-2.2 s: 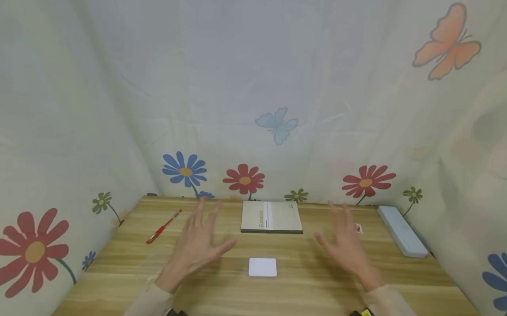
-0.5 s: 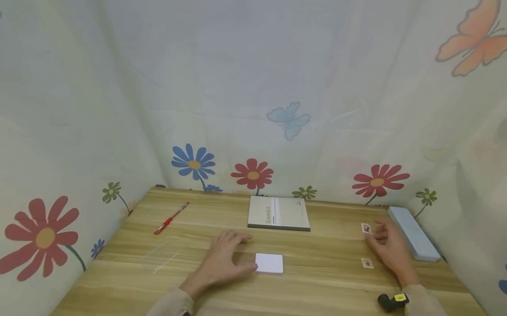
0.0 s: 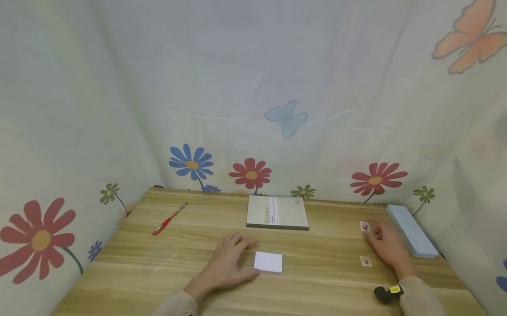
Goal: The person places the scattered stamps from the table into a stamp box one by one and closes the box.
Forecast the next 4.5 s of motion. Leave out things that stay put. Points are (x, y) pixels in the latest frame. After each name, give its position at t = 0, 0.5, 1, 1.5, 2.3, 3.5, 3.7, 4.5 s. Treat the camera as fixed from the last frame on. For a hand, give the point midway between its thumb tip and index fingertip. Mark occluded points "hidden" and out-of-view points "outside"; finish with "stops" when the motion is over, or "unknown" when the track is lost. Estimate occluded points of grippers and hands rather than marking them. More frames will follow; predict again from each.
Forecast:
white stamp with red picture: (364, 226) (365, 226) (363, 229) (362, 231) (365, 230) (344, 217) (338, 217) (305, 221)
right hand: (358, 224) (358, 224) (356, 227) (355, 226) (356, 227) (339, 211) (332, 211) (300, 216)

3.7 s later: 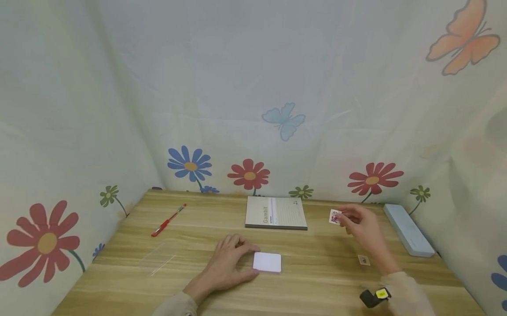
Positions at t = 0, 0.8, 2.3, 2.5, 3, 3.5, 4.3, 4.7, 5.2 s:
white stamp with red picture: (336, 217) (303, 221) (263, 258) stops
right hand: (330, 211) (298, 216) (258, 252) (257, 253) (257, 255) (257, 255) (275, 227) (304, 209) (342, 205)

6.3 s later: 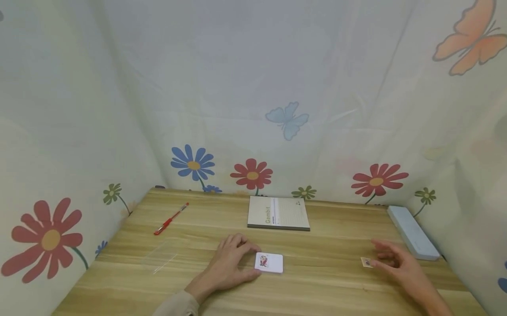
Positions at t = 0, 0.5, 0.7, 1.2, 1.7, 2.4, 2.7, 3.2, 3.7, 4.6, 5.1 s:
tan stamp with dark picture: (367, 262) (367, 262) (366, 262) (367, 263) (368, 261) (353, 250) (341, 242) (316, 238) (294, 243) (279, 260) (278, 260)
right hand: (363, 248) (357, 255) (357, 258) (358, 258) (360, 256) (344, 243) (333, 236) (310, 233) (289, 238) (273, 255) (272, 256)

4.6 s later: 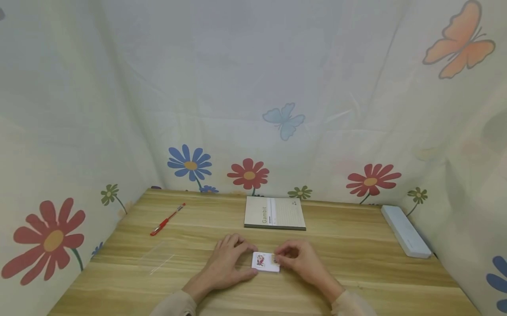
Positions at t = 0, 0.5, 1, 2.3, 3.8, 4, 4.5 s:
left hand: (253, 258) (254, 257) (254, 257) (253, 257) (182, 223) (167, 232) (154, 247)

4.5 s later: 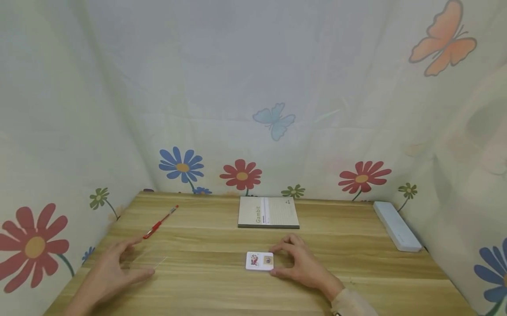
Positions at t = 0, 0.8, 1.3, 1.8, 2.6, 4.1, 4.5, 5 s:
clear plastic box lid: (149, 262) (149, 262) (148, 263) (160, 255) (220, 234) (256, 260) stops
left hand: (147, 251) (147, 261) (148, 262) (164, 251) (217, 231) (252, 257) stops

